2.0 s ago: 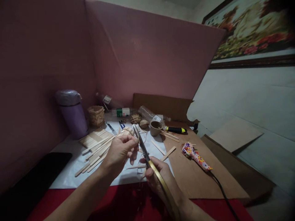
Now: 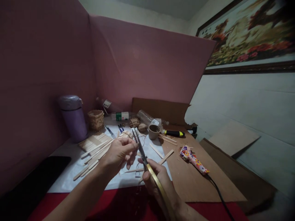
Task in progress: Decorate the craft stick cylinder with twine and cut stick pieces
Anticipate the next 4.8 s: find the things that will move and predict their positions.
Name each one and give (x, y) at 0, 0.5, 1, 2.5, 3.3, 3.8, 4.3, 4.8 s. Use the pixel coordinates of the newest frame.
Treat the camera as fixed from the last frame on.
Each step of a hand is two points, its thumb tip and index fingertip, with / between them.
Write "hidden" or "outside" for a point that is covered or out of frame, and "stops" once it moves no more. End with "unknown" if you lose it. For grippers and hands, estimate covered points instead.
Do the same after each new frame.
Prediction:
gold-handled scissors: (146, 163) (150, 156) hidden (155, 173) stops
craft stick cylinder with twine bands: (124, 135) (124, 135) (124, 135) (126, 144) (135, 148) (140, 154) (141, 156) (141, 158)
small cut sliver of craft stick: (138, 145) (138, 145) (137, 144) (139, 146) (144, 143) (147, 144) (146, 146) (147, 142)
left hand: (141, 144)/(135, 151) (141, 144)/(136, 150) (138, 141)/(134, 145) (124, 137)/(122, 144) (139, 146)/(138, 142) (143, 151)/(144, 144) (145, 150)/(145, 147) (145, 150)/(143, 150)
right hand: (144, 172)/(138, 168) (143, 157)/(144, 159) unknown

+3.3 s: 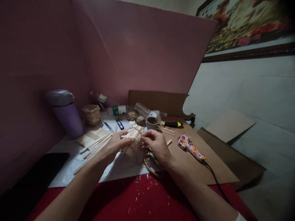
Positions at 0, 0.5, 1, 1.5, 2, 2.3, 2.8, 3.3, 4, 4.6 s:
craft stick cylinder with twine bands: (133, 141) (138, 146) (138, 148) (138, 149) (137, 151) (138, 150) stops
left hand: (136, 138)/(136, 135) (140, 143)/(141, 136) (142, 142)/(143, 139) (142, 142)/(141, 142) (143, 143)/(141, 142) (143, 143)/(142, 141) (143, 145)/(141, 138) (143, 141)/(141, 140) (142, 140)/(142, 137) (143, 140)/(141, 135)
right hand: (140, 137)/(142, 137) (146, 136)/(145, 138) (146, 139)/(144, 140) (147, 134)/(142, 134) (144, 138)/(142, 139) (144, 138)/(144, 141) (145, 139)/(145, 141) (146, 136)/(142, 139) (144, 138)/(142, 139) (144, 139)/(143, 139)

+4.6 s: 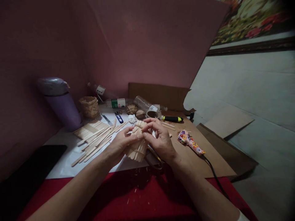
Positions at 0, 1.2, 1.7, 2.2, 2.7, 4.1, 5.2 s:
craft stick cylinder with twine bands: (138, 142) (137, 139) (138, 139) (135, 138) (135, 139) (135, 135) (139, 146)
left hand: (143, 134)/(141, 129) (141, 133)/(140, 127) (141, 133)/(141, 126) (136, 131)/(138, 128) (141, 134)/(138, 127) (134, 130)/(142, 126) (142, 135)/(145, 136)
right hand: (144, 133)/(143, 133) (141, 133)/(143, 134) (142, 132)/(144, 134) (149, 129)/(145, 129) (143, 133)/(143, 134) (144, 132)/(144, 133) (147, 131)/(148, 135)

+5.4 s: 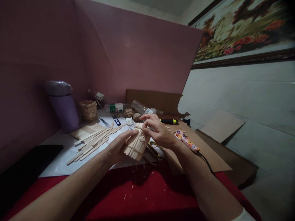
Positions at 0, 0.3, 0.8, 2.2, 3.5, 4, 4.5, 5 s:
craft stick cylinder with twine bands: (137, 143) (137, 143) (137, 143) (137, 143) (137, 137) (134, 133) stops
small cut sliver of craft stick: (142, 129) (142, 131) (141, 132) (141, 132) (151, 118) (139, 126) (138, 127) (138, 129)
left hand: (139, 131)/(143, 135) (139, 131)/(144, 135) (138, 129)/(144, 135) (139, 131)/(144, 134) (136, 129)/(140, 128) (133, 128)/(138, 125) (133, 127)/(138, 123) (134, 130)/(140, 125)
right hand: (144, 129)/(144, 133) (143, 131)/(143, 133) (142, 132)/(141, 136) (144, 133)/(142, 135) (152, 117)/(155, 118) (139, 127)/(139, 125) (139, 128)/(139, 127) (140, 129)/(138, 130)

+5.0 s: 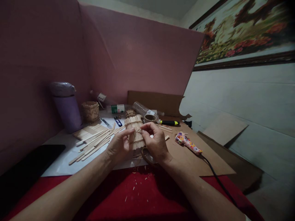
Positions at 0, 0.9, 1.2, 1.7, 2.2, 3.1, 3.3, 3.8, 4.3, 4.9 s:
right hand: (142, 130)/(140, 131) (139, 130)/(141, 133) (139, 130)/(141, 132) (139, 130)/(141, 132) (140, 129)/(141, 131) (142, 127)/(144, 130) (144, 125)/(146, 128) (143, 127)/(143, 127) (142, 129)/(141, 129) (143, 131)/(141, 131)

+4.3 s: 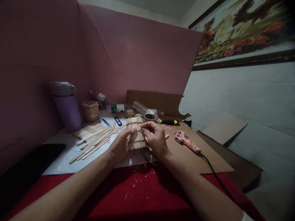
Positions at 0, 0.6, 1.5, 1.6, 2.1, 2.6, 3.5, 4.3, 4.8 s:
left hand: (139, 130)/(143, 126) (141, 132)/(142, 125) (141, 131)/(140, 126) (140, 131)/(140, 126) (139, 130)/(136, 125) (137, 130)/(138, 126) (138, 130)/(136, 124) (138, 131)/(138, 125) (137, 129)/(133, 123)
right hand: (141, 128)/(141, 128) (142, 129)/(141, 130) (142, 128)/(140, 129) (142, 127)/(141, 128) (142, 127)/(142, 131) (140, 129)/(142, 131) (143, 125)/(143, 129) (146, 123)/(144, 128) (141, 127)/(142, 130)

